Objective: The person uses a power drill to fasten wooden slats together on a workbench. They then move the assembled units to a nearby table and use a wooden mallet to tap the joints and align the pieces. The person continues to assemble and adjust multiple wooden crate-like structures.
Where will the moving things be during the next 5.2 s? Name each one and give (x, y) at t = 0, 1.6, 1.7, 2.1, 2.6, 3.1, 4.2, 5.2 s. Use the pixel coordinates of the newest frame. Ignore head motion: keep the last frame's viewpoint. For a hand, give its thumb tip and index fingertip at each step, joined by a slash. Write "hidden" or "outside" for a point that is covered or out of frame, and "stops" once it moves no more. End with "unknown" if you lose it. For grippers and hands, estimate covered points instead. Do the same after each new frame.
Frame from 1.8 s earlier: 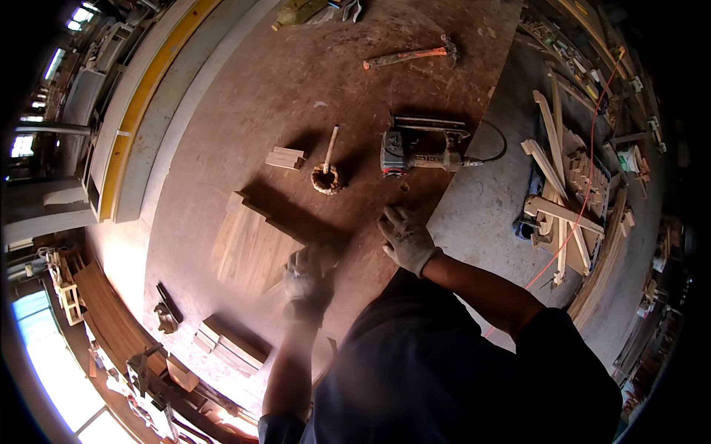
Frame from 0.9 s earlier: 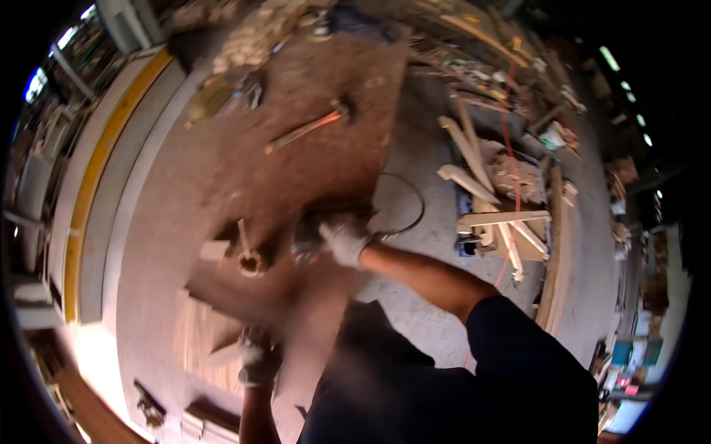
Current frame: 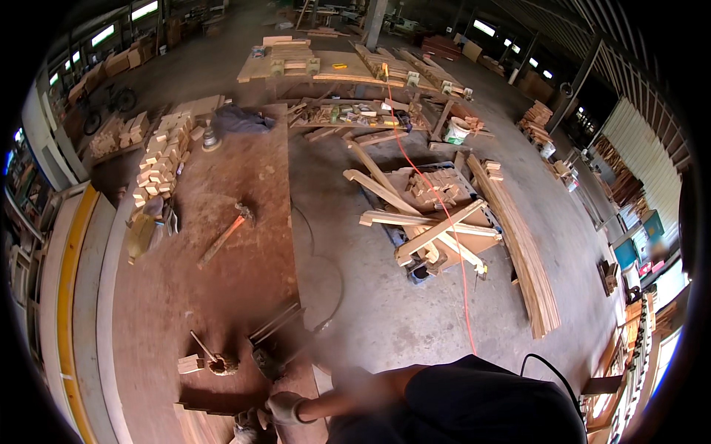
grey pneumatic nail gun: (278, 345) (278, 345) (278, 345) (278, 345) (278, 345) (278, 345) (286, 384) (301, 402)
left hand: (268, 416)/(257, 409) (270, 416)/(256, 409) (270, 416)/(256, 410) (267, 416)/(254, 409) (273, 422)/(258, 406) (271, 419)/(258, 408) (271, 421)/(258, 408) (278, 426)/(266, 412)
right hand: (269, 418)/(276, 413) (278, 412)/(282, 411) (278, 412)/(282, 411) (283, 414)/(286, 413) (273, 410)/(279, 406) (277, 406)/(278, 403) (297, 388)/(282, 384) (315, 402)/(300, 397)

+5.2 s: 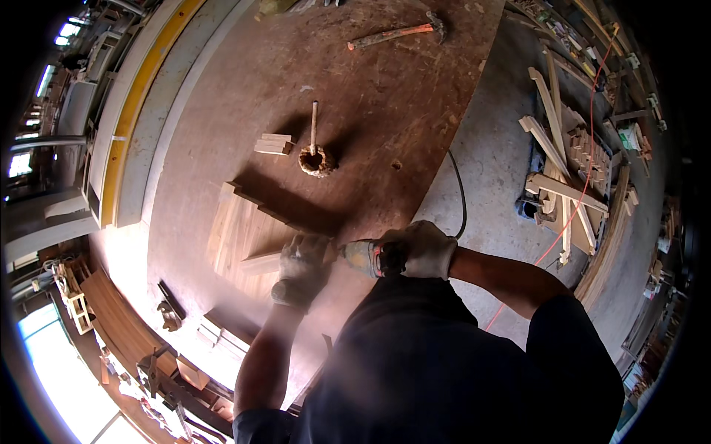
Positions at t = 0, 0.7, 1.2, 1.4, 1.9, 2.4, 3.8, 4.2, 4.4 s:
grey pneumatic nail gun: (380, 258) (381, 265) (381, 265) (381, 265) (382, 265) (393, 265) (273, 227) (259, 250) (257, 253)
single wooden slat with end block: (273, 262) (275, 263) (274, 263) (274, 263) (274, 263) (274, 264) (304, 244) stops
left hand: (327, 261)/(327, 239) (328, 263)/(329, 242) (331, 261)/(327, 242) (330, 261)/(328, 241) (329, 262)/(328, 242) (328, 262)/(327, 240) (366, 224)/(361, 211) (362, 223)/(354, 207) (365, 223)/(347, 199)
right hand: (390, 263)/(380, 248) (391, 271)/(382, 254) (392, 271)/(379, 253) (392, 270)/(380, 253) (392, 271)/(381, 253) (402, 272)/(394, 258) (294, 245)/(309, 218) (280, 256)/(299, 234) (279, 254)/(294, 237)

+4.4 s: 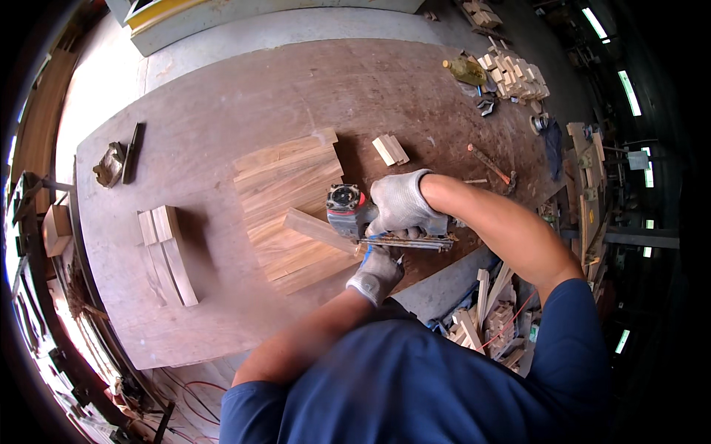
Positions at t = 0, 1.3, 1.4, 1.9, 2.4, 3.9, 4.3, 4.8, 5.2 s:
grey pneumatic nail gun: (366, 218) (451, 237) (461, 251) (443, 220) (439, 226) stops
single wooden slat with end block: (324, 232) (327, 231) (325, 231) (354, 245) (199, 273) (185, 258) stops
left hand: (398, 259)/(404, 234) (370, 248)/(373, 236) (360, 248)/(363, 235) (347, 244)/(349, 221) (202, 243)/(194, 244) (222, 288)/(186, 282) (218, 289)/(199, 293) (209, 295)/(197, 300) (180, 290)/(160, 285)
right hand: (376, 234)/(398, 233) (440, 263)/(454, 254) (450, 273)/(464, 266) (440, 237)/(450, 219) (427, 243)/(442, 217) (388, 270)/(402, 241) (385, 272)/(396, 244) (376, 289)/(381, 265) (260, 305)/(264, 273)

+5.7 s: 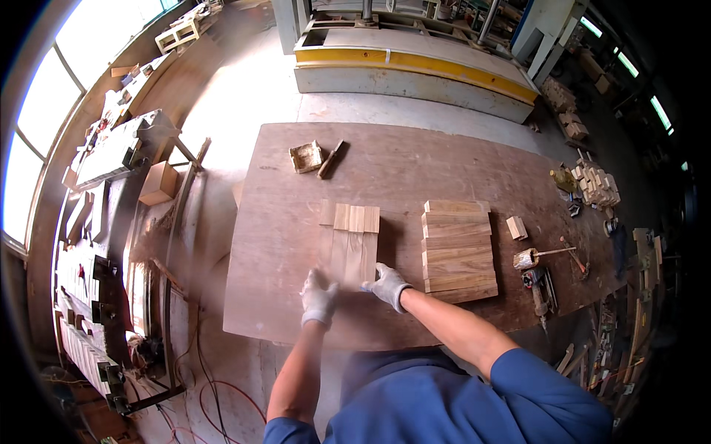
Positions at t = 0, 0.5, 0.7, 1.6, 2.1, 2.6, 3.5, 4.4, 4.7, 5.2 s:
bunch of wooden slats with end blocks: (349, 245) (346, 270) (345, 270) (338, 262) (326, 261) (326, 261) (358, 297) (355, 308) (318, 335) (191, 382)
left hand: (335, 283)/(314, 270) (328, 308)/(317, 300) (326, 309)/(316, 299) (317, 300)/(310, 299) (341, 317)/(310, 308) (341, 324)/(309, 317) (356, 339)/(348, 335) (353, 343)/(354, 338) (322, 358)/(324, 352) (211, 402)/(214, 392)
right hand: (363, 284)/(375, 266) (369, 308)/(380, 286) (369, 308)/(379, 290) (357, 310)/(362, 287) (435, 339)/(431, 332) (431, 339)/(426, 329) (386, 316)/(396, 295) (370, 323)/(374, 316) (340, 344)/(338, 337) (208, 389)/(209, 379)

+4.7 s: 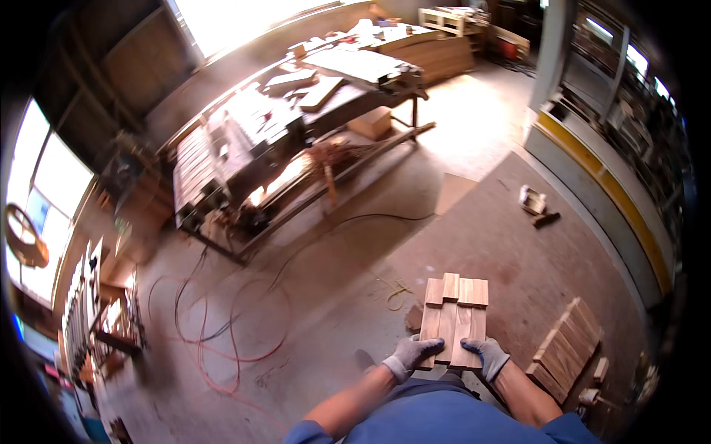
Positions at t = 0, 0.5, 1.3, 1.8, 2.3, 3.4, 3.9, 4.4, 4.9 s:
bunch of wooden slats with end blocks: (453, 321) (318, 270) (232, 195) (202, 173) (191, 181) stops
left hand: (437, 340)/(437, 339) (310, 297)/(315, 293) (227, 211)/(231, 212) (196, 189)/(201, 189) (188, 192)/(192, 192) (194, 188)/(194, 196) (170, 252)/(174, 255) (237, 282)/(242, 287) (252, 280)/(254, 284)
right hand: (461, 340)/(458, 336) (328, 285)/(333, 280) (241, 198)/(248, 197) (202, 171)/(210, 173) (194, 180)/(200, 183) (207, 170)/(213, 170) (217, 181)/(222, 184) (331, 238)/(336, 247) (339, 203)/(344, 210)

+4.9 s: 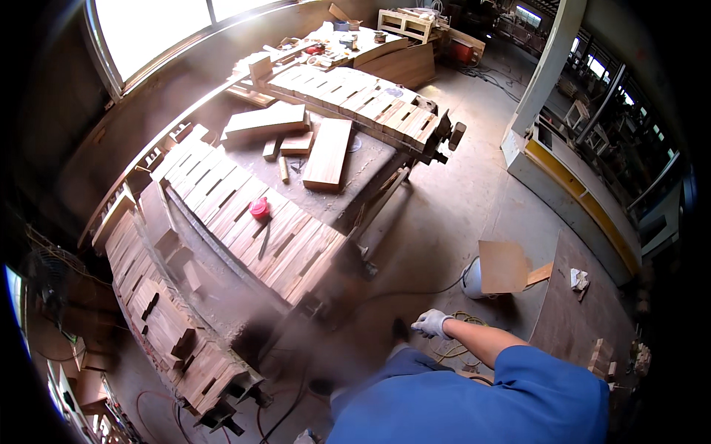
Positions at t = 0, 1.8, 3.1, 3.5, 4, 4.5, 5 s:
long wooden handle bar: (457, 135) (462, 137) (306, 402) (287, 403) (286, 404) (284, 399) (289, 395)
left hand: (313, 426)/(314, 425) (389, 378)/(390, 380) (292, 437)/(282, 429) (274, 435)/(265, 430) (280, 434)/(269, 428) (284, 431)/(271, 425) (303, 410)/(293, 404)
right hand: (412, 326)/(416, 329) (458, 146)/(463, 143) (340, 370)/(319, 355) (321, 366)/(312, 361) (316, 365)/(310, 361) (312, 366)/(302, 354) (294, 386)/(287, 368)

